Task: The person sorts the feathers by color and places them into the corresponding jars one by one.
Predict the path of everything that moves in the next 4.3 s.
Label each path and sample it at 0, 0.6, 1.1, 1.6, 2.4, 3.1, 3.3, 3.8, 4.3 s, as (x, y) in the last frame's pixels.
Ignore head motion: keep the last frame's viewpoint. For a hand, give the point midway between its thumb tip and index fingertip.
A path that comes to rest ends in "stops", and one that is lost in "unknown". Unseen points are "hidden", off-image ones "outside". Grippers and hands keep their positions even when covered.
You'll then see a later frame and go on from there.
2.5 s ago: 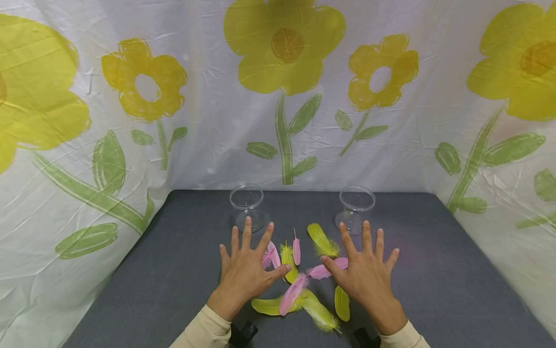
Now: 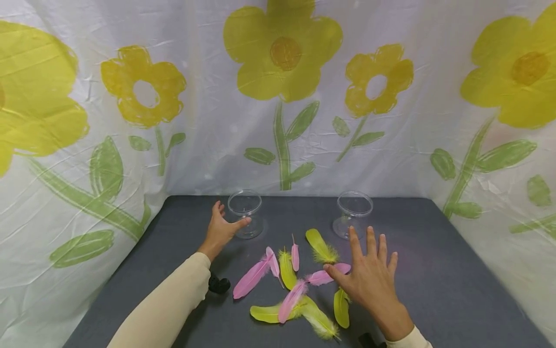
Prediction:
clear plastic jar: (246, 214) (246, 213) (248, 212) (236, 218) (217, 246) (211, 264) stops
left hand: (229, 209) (237, 208) (240, 207) (228, 212) (209, 240) (204, 257) unknown

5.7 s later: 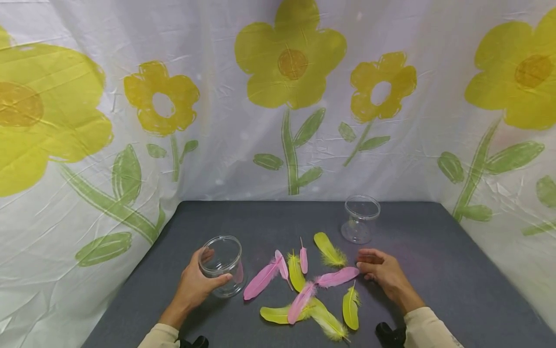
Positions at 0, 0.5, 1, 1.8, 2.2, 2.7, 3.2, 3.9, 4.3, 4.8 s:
broad pink feather: (338, 277) (338, 277) (338, 277) (343, 270) (346, 250) (324, 224) (287, 211) (242, 230) (226, 248) (223, 256)
right hand: (353, 258) (354, 261) (350, 266) (356, 256) (356, 236) (336, 210) (302, 196) (253, 213) (235, 230) (228, 239)

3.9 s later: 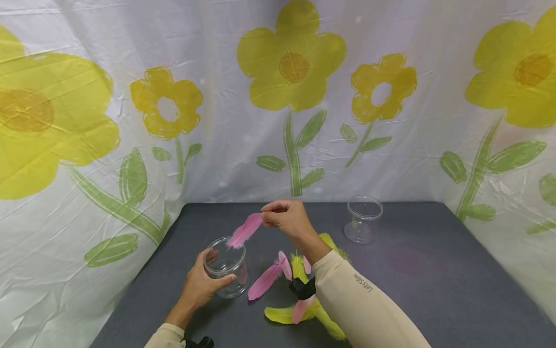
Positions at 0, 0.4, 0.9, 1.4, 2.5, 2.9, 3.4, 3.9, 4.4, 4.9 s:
broad pink feather: (246, 230) (230, 248) (228, 256) (240, 269) stops
right hand: (257, 213) (239, 231) (232, 240) (230, 247) (272, 211) (293, 208) (314, 220) (318, 241) (316, 258) (312, 275)

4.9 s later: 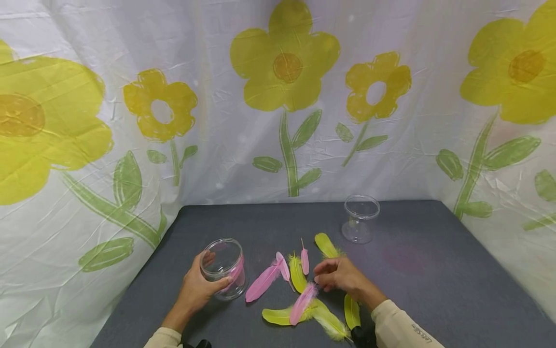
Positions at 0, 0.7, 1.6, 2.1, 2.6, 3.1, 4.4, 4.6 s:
fluffy light pink feather: (301, 304) (305, 303) (296, 259) (274, 238) (250, 234) (232, 246) (222, 261) (225, 264)
right hand: (309, 275) (309, 276) (305, 234) (284, 216) (262, 212) (243, 223) (227, 244) (226, 247)

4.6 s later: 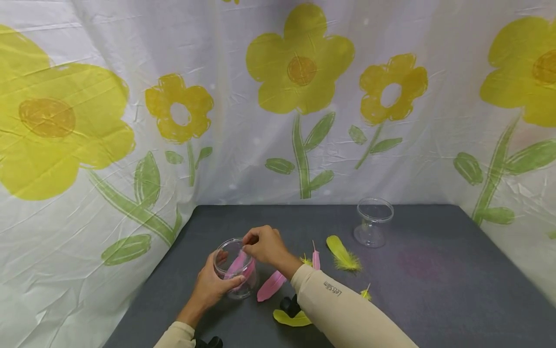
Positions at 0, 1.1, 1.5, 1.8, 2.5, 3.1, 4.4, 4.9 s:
fluffy light pink feather: (238, 262) (244, 274) stops
small pink feather: (316, 259) (316, 259) (316, 259) (316, 259) (316, 259) (316, 259) (320, 258) (325, 248)
right hand: (239, 246) (266, 228) (289, 221) (299, 224) (315, 244) (317, 266) (315, 270) (326, 252)

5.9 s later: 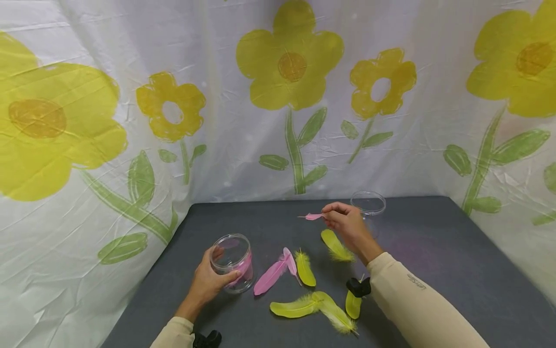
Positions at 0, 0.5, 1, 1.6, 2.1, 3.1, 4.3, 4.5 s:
small pink feather: (313, 217) (282, 215) (254, 229) (233, 248) (229, 253) (242, 264) (243, 263) hidden
right hand: (317, 212) (290, 209) (261, 222) (237, 239) (230, 245) (239, 231) (288, 218) (288, 222)

